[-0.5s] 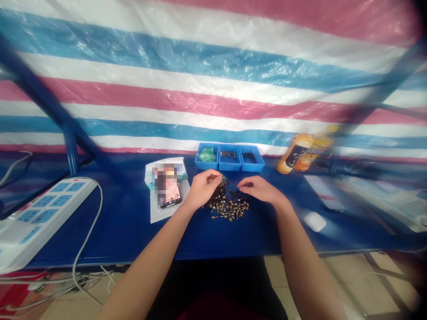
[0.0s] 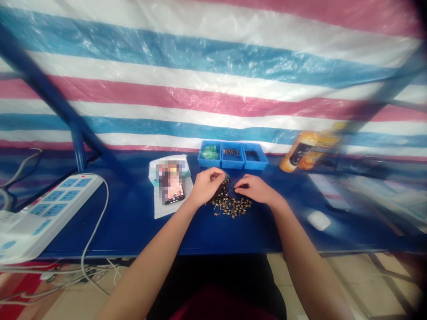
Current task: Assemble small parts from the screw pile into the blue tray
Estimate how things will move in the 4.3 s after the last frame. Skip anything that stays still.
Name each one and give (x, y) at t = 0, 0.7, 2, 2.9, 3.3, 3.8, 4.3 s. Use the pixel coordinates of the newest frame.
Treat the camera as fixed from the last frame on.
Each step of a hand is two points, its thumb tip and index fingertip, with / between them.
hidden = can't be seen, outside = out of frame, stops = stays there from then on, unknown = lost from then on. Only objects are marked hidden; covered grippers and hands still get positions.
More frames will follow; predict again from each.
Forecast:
right hand: (237, 190)/(234, 190) (236, 200)/(234, 198) (234, 181)/(232, 179) (231, 177)/(232, 174) (231, 177)/(230, 175) (231, 178)/(227, 178) (231, 181)/(226, 180)

